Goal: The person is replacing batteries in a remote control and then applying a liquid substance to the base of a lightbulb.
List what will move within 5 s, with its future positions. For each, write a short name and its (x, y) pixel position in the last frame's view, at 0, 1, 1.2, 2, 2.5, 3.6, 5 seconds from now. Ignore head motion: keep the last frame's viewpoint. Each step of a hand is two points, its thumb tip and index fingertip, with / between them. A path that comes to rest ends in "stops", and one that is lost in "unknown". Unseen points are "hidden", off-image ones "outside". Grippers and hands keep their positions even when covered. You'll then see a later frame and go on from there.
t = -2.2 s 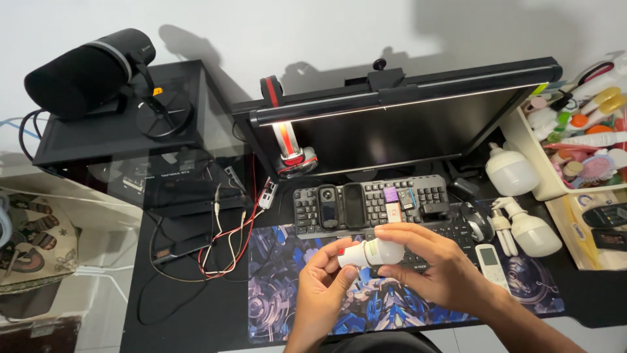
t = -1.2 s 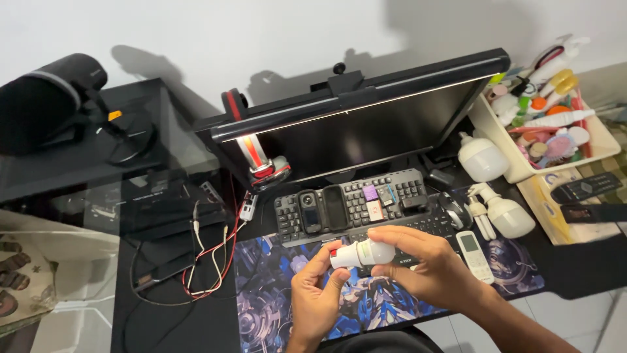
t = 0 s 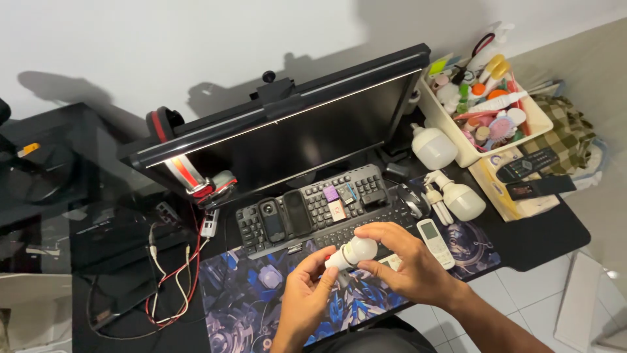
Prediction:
small white bulb with red-switch socket: (353, 253) (396, 236) (418, 223) (455, 230) (443, 228) (470, 232) (465, 233)
left hand: (336, 269)/(335, 249) (343, 261)/(344, 243) (329, 258)/(330, 240) (332, 256)/(332, 239) (422, 235)/(415, 218) (442, 240)/(440, 230) (291, 267)/(295, 246)
right hand: (363, 267)/(360, 234) (412, 243)/(403, 216) (431, 232)/(420, 205) (465, 230)/(452, 216) (471, 228)/(470, 205) (489, 230)/(491, 214) unknown

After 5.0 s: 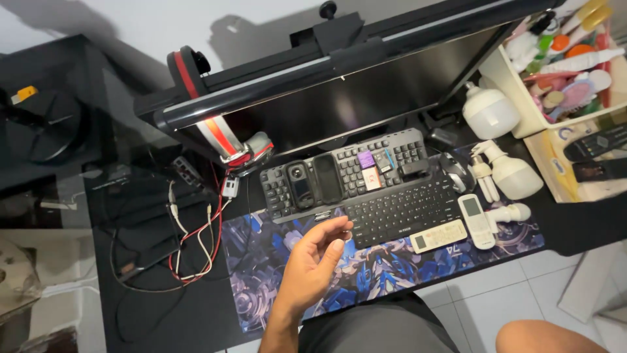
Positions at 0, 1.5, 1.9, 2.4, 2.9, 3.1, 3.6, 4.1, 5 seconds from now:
medium white LED bulb: (515, 176) (514, 175) (527, 173) (467, 183) (365, 226) (354, 229) (357, 234) (354, 234) (350, 239)
white socket adapter with green sticker: (487, 150) (488, 153) (499, 148) (425, 162) (324, 227) (313, 230) (315, 232) (313, 235) (306, 241)
left hand: (342, 243)/(346, 220) (480, 217)/(478, 187) (486, 219)/(484, 194) (434, 213)/(413, 182) (317, 233)/(319, 222) (302, 239)/(305, 229) (303, 249)/(303, 237) (303, 245)/(309, 239) (304, 251)/(304, 239)

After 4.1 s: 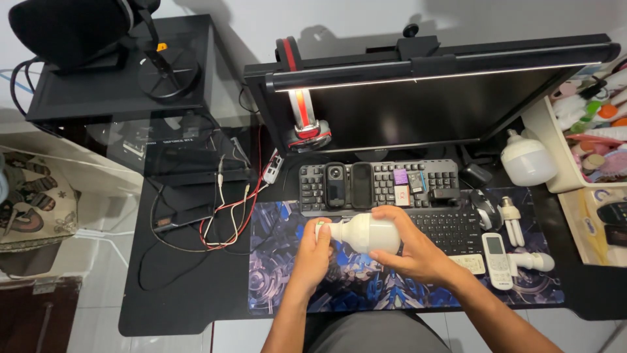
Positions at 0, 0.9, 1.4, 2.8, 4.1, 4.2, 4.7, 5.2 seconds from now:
medium white LED bulb: (371, 234) (370, 237) (370, 230) (375, 227) (379, 231) (379, 232) (381, 233) (381, 226)
right hand: (374, 253)/(376, 215) (385, 221)/(370, 232) (377, 253)/(376, 207) (389, 230)/(381, 201) (414, 202)/(380, 213) (416, 202)/(377, 224) (390, 240)/(381, 211) (424, 199)/(383, 214)

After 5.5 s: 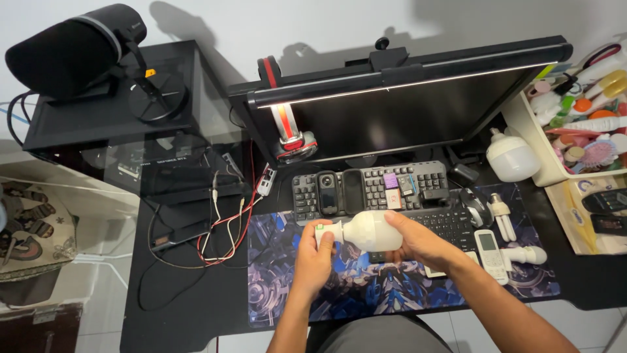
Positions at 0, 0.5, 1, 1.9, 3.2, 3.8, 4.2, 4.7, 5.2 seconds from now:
medium white LED bulb: (373, 231) (370, 217) (376, 216) (429, 220) (540, 216) (551, 212) stops
white socket adapter with green sticker: (328, 232) (323, 221) (321, 221) (333, 222) (476, 208) (494, 203) (493, 202) (482, 202) (433, 203)
left hand: (332, 232)/(332, 224) (324, 217)/(331, 216) (318, 216)/(330, 216) (317, 215)/(338, 210) (466, 204)/(470, 202) (485, 198)/(488, 197) (483, 198)/(487, 196) (471, 197)/(474, 195) (422, 200)/(430, 196)
right hand: (389, 211)/(371, 232) (381, 229)/(373, 197) (387, 222)/(380, 198) (464, 206)/(433, 208) (558, 218)/(583, 218) (563, 216)/(622, 201) (527, 220)/(548, 199) (519, 220)/(531, 205) (519, 218)/(531, 198)

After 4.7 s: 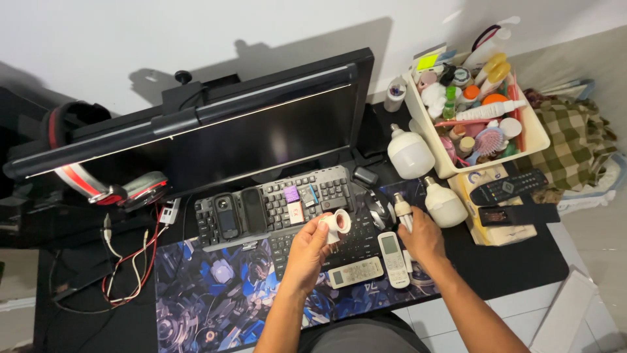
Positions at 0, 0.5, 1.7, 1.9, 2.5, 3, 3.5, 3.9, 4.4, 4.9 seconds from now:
white socket adapter with green sticker: (337, 225) (282, 236) (156, 300) (161, 300) (166, 299) (155, 308) (165, 302) (163, 303) (163, 307) (165, 309)
compact fluorescent tube bulb: (405, 214) (395, 213) (245, 274) (241, 275) (238, 277) (248, 276) (247, 281) (241, 282) (247, 285) (246, 280)
left hand: (323, 222)/(334, 216) (267, 236)/(283, 227) (142, 304)/(157, 288) (146, 303)/(161, 287) (156, 304)/(164, 286) (153, 317)/(151, 294) (159, 307)/(164, 287) (157, 310)/(161, 288) (158, 314)/(161, 293) (162, 320)/(162, 297)
right hand: (401, 225)/(412, 207) (386, 229)/(397, 207) (190, 318)/(177, 289) (184, 322)/(170, 292) (180, 324)/(165, 294) (185, 322)/(186, 294) (181, 341)/(183, 291) (173, 332)/(169, 297) (175, 339)/(180, 286) (172, 333)/(174, 298)

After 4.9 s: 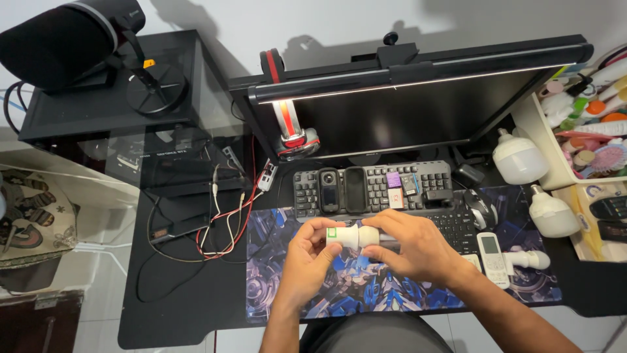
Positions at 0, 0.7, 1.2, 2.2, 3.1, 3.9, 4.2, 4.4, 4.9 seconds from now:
white socket adapter with green sticker: (342, 236) (339, 235) (342, 237) (326, 229) (329, 232) (330, 232) (330, 235) (332, 236) (342, 237)
left hand: (341, 245)/(338, 226) (333, 236)/(333, 224) (339, 244)/(338, 223) (321, 232)/(321, 217) (326, 240)/(324, 221) (325, 236)/(328, 221) (322, 230)/(336, 232) (322, 230)/(338, 236) (334, 235)/(346, 234)
right hand: (366, 254)/(367, 224) (367, 257)/(370, 228) (374, 239)/(366, 217) (390, 228)/(380, 214) (398, 225)/(395, 224) (379, 249)/(375, 219) (381, 249)/(378, 218) (379, 255)/(375, 223) (367, 258)/(369, 224)

